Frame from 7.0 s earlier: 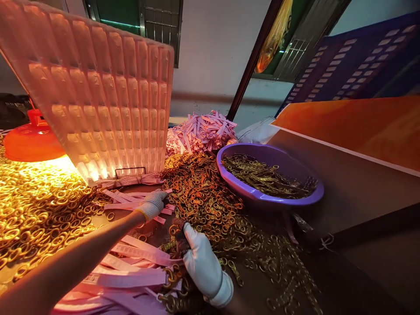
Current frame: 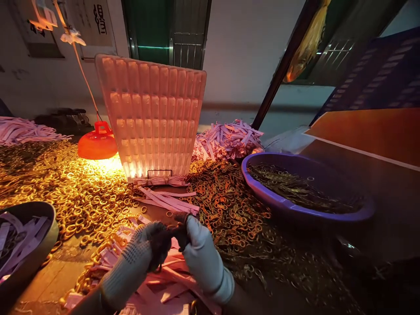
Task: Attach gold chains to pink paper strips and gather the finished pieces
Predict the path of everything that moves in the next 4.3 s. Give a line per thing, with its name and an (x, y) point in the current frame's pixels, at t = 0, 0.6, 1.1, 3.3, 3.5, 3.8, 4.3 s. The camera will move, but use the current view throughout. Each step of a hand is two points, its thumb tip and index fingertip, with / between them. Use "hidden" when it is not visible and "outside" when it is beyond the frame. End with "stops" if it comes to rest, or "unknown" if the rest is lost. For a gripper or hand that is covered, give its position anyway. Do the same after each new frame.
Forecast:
handful of gold rings: hidden hidden hidden hidden (168, 259) (169, 270) hidden
gold chain: (172, 229) (202, 231) (198, 230) hidden hidden hidden hidden
gold chain: hidden hidden hidden (317, 266) (311, 258) (202, 239) (189, 246)
right hand: (178, 232)/(172, 227) (200, 226)/(195, 224) (204, 234)/(194, 221) (323, 267)/(319, 265) (304, 253)/(297, 249) (209, 250)/(198, 237) (191, 244)/(187, 229)

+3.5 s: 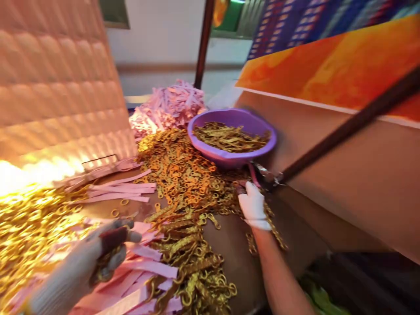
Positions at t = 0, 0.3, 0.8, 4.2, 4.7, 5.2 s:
handful of gold rings: (108, 258) (111, 269) hidden hidden (90, 267) (95, 266)
gold chain: (240, 187) (141, 221) (126, 235) hidden hidden hidden
gold chain: hidden hidden hidden (283, 228) (257, 198) (211, 209)
left hand: (127, 228)/(133, 238) (127, 233)/(132, 240) (123, 237)/(125, 248) unknown
right hand: (236, 186)/(232, 185) (150, 228)/(136, 220) (125, 234)/(120, 220) (177, 241)/(178, 228) (267, 215)/(264, 211) unknown

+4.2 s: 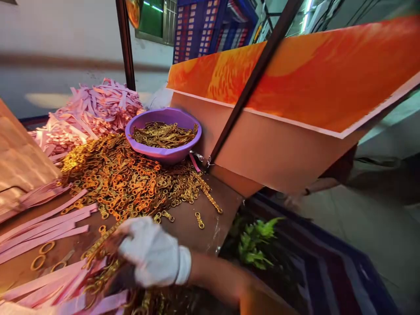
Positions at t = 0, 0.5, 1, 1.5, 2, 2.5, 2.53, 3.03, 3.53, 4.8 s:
handful of gold rings: hidden outside outside outside outside outside (38, 304) outside outside hidden
gold chain: (211, 199) (199, 181) (158, 208) outside outside (18, 276) (34, 264) (68, 243) outside (7, 300)
pink paper strip: hidden hidden hidden hidden hidden hidden hidden (46, 226) (21, 276) outside
right hand: (125, 257)/(125, 242) (208, 192)/(206, 190) unknown

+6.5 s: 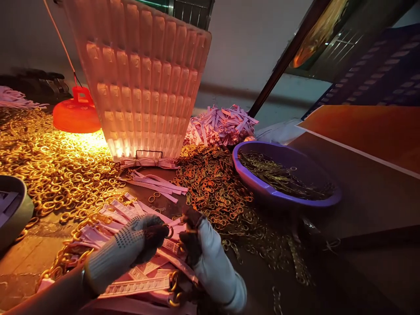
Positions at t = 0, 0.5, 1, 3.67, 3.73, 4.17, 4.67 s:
handful of gold rings: hidden hidden hidden (140, 236) (142, 233) (128, 247) hidden
gold chain: (184, 236) (175, 225) (211, 204) hidden hidden hidden hidden
gold chain: hidden hidden hidden (284, 239) (268, 234) (158, 223) (172, 208)
left hand: (167, 225)/(158, 238) (172, 219)/(167, 231) unknown
right hand: (186, 238)/(181, 218) (172, 238)/(173, 234) (216, 207)/(204, 206) (290, 242)/(282, 238) (273, 242)/(263, 229) (163, 228)/(160, 229) (169, 211)/(164, 221)

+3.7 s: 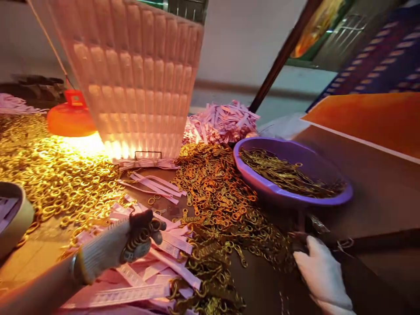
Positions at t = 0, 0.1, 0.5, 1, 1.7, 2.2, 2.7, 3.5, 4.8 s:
handful of gold rings: (136, 242) (139, 239) (123, 255) hidden hidden hidden hidden hidden hidden
gold chain: (291, 241) (274, 236) (154, 229) (169, 212) (197, 205) (186, 203) (186, 206) (167, 213) hidden
pink paper strip: hidden hidden hidden hidden hidden (166, 191) (164, 201) (159, 224) hidden
left hand: (152, 214)/(161, 228) (152, 214)/(160, 227) (153, 221)/(146, 235) (157, 218)/(160, 222) (175, 187)/(170, 198) (169, 188)/(168, 191) unknown
right hand: (297, 244)/(288, 239) (279, 245)/(268, 231) (160, 233)/(158, 235) (165, 215)/(161, 226) (198, 211)/(192, 211) (198, 220)/(188, 206) (197, 225)/(185, 211) (174, 220)/(171, 218) (298, 238)/(302, 240)

